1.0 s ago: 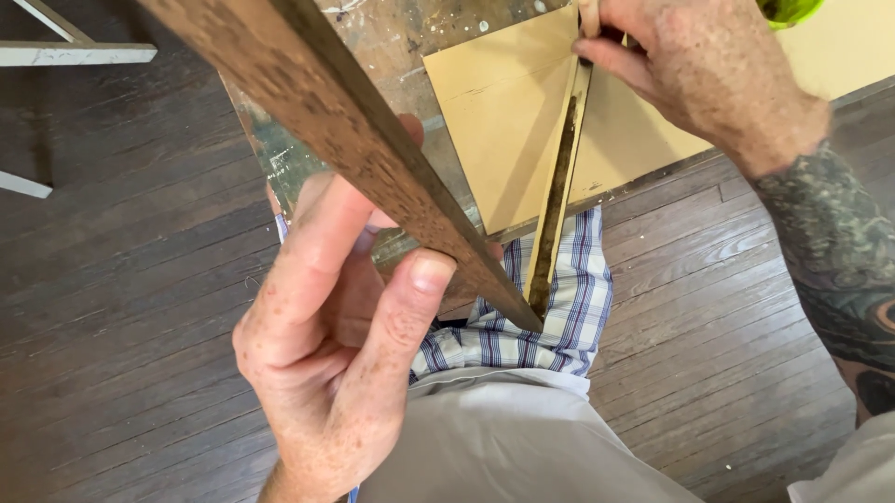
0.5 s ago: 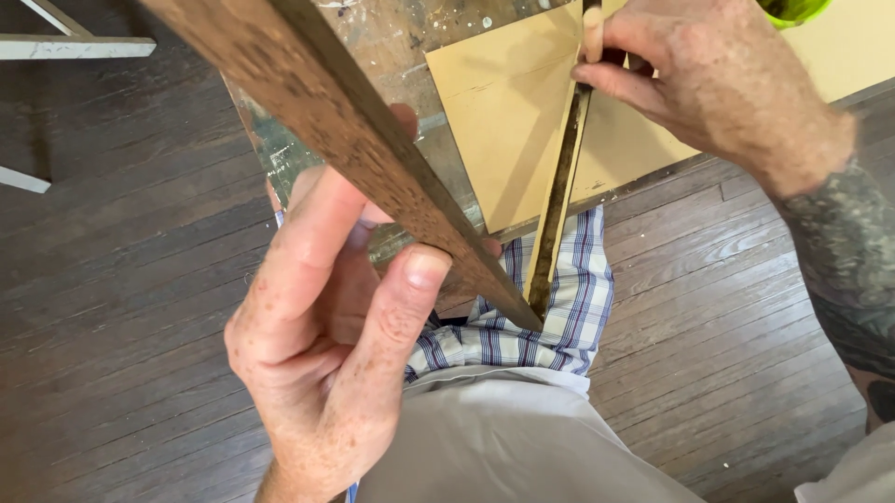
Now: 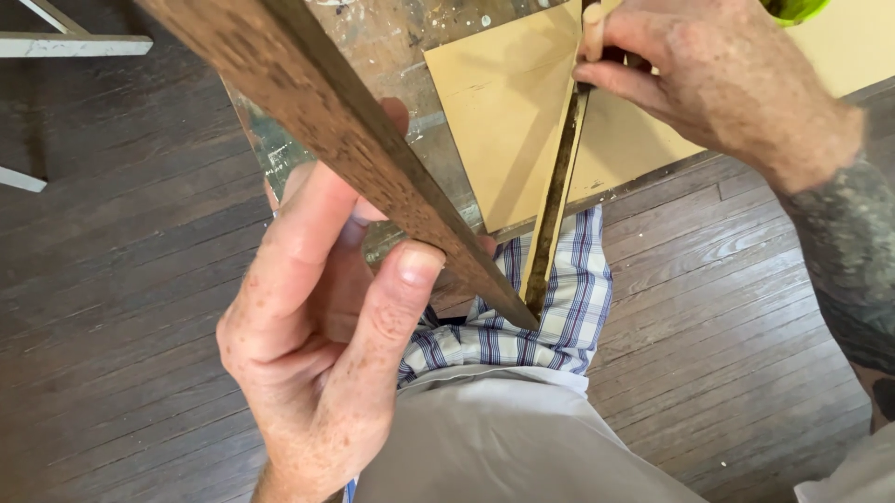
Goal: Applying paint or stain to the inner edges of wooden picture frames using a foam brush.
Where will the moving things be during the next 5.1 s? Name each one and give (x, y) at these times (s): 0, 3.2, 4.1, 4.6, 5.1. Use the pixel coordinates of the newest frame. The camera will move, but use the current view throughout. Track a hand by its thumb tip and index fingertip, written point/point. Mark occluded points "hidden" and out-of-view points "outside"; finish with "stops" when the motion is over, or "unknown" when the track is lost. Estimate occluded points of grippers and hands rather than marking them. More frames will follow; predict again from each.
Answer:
foam brush with wooden handle: (590, 42) (622, 42) (625, 36) (623, 64) (644, 60)
left hand: (424, 265)/(356, 159) (425, 261)/(335, 144) stops
right hand: (580, 76)/(603, 64) (628, 20)/(634, 23) (630, 19)/(633, 30) (611, 63)/(629, 79) (622, 66)/(634, 89)

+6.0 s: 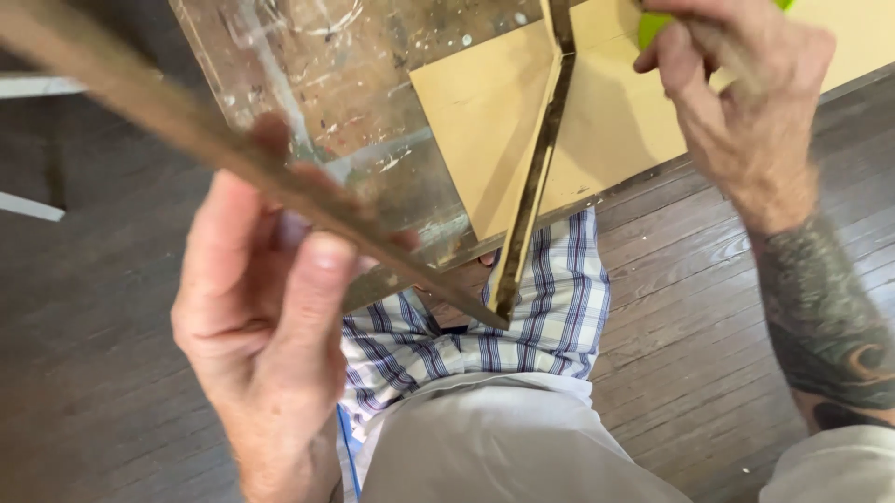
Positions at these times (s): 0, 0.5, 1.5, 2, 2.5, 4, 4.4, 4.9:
large dark-stained wooden frame: (350, 140) (353, 90) (378, 159) (372, 157) (377, 156) (399, 167) stops
foam brush with wooden handle: (706, 28) (604, 102) (605, 108) (626, 111) (601, 90) (598, 139) (612, 154) (595, 219)
left hand: (330, 246)/(254, 145) (251, 230)/(167, 145) (388, 293)/(331, 207) (383, 288)/(310, 201) (388, 287)/(309, 201) (385, 277)/(312, 187) stops
right hand: (666, 21)/(655, 16) (580, 136)/(570, 106) (588, 124)/(590, 111) (605, 117)/(604, 116) (580, 111)/(580, 101) (574, 157)/(577, 152) (580, 177)/(578, 169) (570, 229)/(566, 215)

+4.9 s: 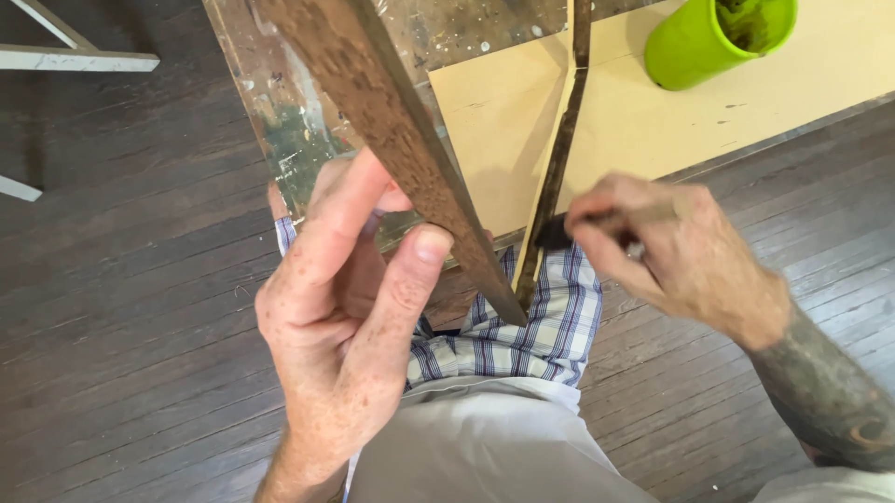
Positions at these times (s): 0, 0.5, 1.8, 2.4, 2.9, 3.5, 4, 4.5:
large dark-stained wooden frame: (454, 147) (459, 148) (468, 150) (371, 77) (357, 32) outside outside outside
foam brush with wooden handle: (608, 221) (627, 217) (608, 289) (666, 246) (580, 225) outside outside outside
left hand: (436, 249)/(373, 154) (435, 248)/(373, 153) (448, 249)/(391, 155) (310, 187)/(246, 98) (299, 194)/(239, 116) (305, 198)/(255, 119) (381, 67)/outside outside
right hand: (585, 228)/(579, 216) (590, 233)/(586, 217) (579, 291)/(567, 280) (628, 265)/(621, 268) (548, 248)/(555, 233) (521, 9)/outside outside outside

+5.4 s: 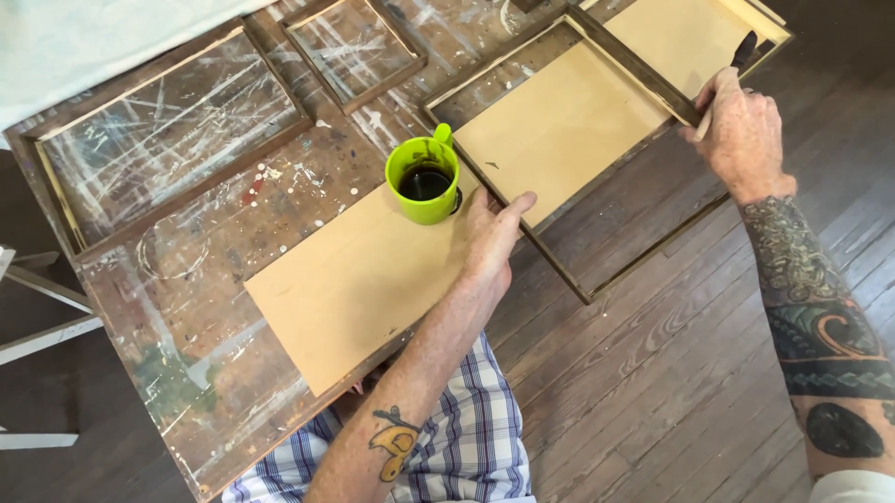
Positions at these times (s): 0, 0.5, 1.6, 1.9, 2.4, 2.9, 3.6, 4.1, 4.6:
large dark-stained wooden frame: (580, 151) (633, 106) (560, 149) (555, 143) (551, 136) (554, 144) stops
foam brush with wooden handle: (724, 87) (796, 59) (702, 90) (697, 82) (705, 77) (701, 61) (736, 113) (346, 368) (351, 344)
small wooden frame with pale inner edges: (682, 39) (682, 39) (682, 39) (682, 39) (682, 39) (683, 43) (627, 27) (251, 320) (279, 304)
left hand: (533, 197)/(477, 189) (526, 216)/(458, 153) (534, 205)/(472, 192) (534, 196)/(474, 177) (535, 195)/(471, 178) (537, 264)/(499, 218) (332, 370)/(331, 332) (136, 448)/(112, 412) (201, 400)/(175, 377)
right hand: (683, 134)/(707, 101) (783, 101)/(770, 95) (659, 131)/(682, 105) (653, 126)/(678, 100) (657, 107)/(682, 94) (672, 86)/(681, 77) (668, 72)/(679, 90) (341, 373)/(342, 384) (346, 348)/(341, 356)

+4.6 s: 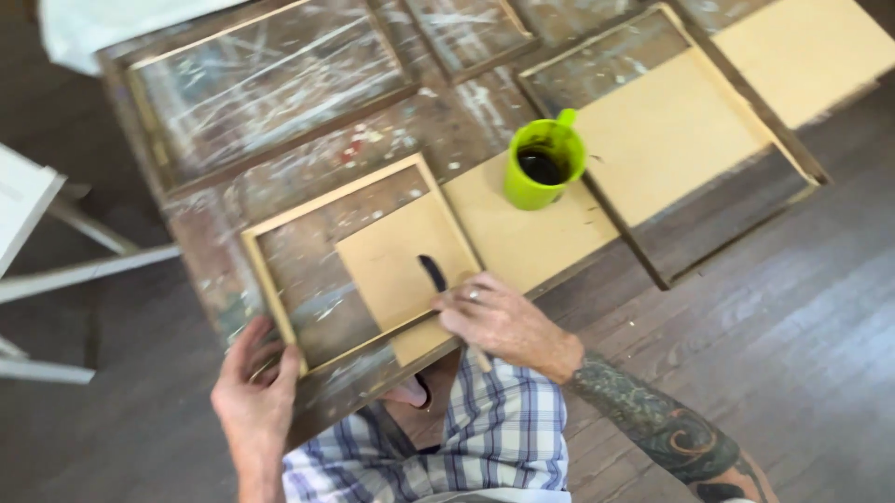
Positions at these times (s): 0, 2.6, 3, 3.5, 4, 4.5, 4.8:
large dark-stained wooden frame: (668, 142) hidden (708, 80) stops
foam brush with wooden handle: (453, 310) hidden (854, 9) (704, 90) (551, 134) (540, 130) (557, 130)
small wooden frame with pale inner edges: (364, 263) (347, 284) (347, 284) (357, 273) (346, 248) stops
left hand: (292, 346)/(265, 320) (690, 40)/(656, 54) (402, 102)/(386, 78) (277, 279)/(237, 264) (519, 229)/(457, 125) (536, 203)/(513, 127) (539, 206)/(521, 122)

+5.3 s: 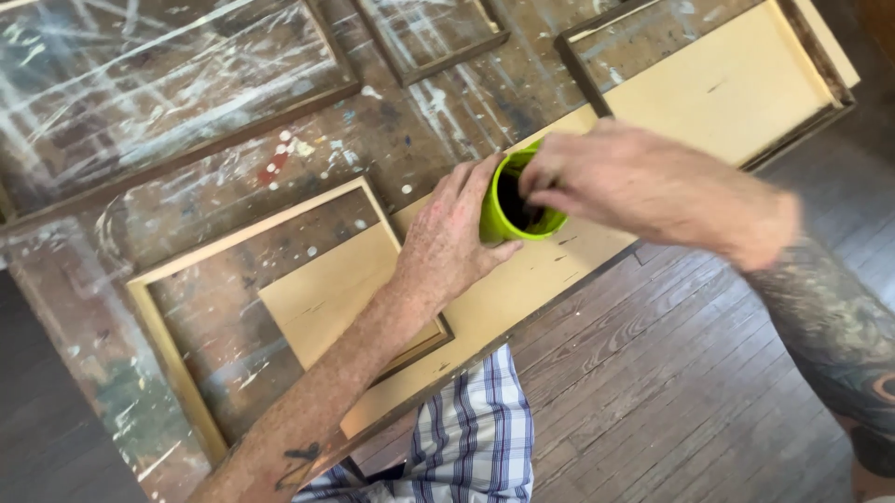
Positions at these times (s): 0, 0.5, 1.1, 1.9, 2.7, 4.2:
foam brush with wooden handle: (538, 196) (537, 264) (535, 355) (357, 438) outside (428, 452)
small wooden frame with pale inner edges: (291, 319) (291, 319) (298, 338) (329, 432) (304, 430) (302, 435)
left hand: (522, 249)/(497, 156) (254, 337)/(194, 306) (147, 479)/(59, 478) outside outside outside

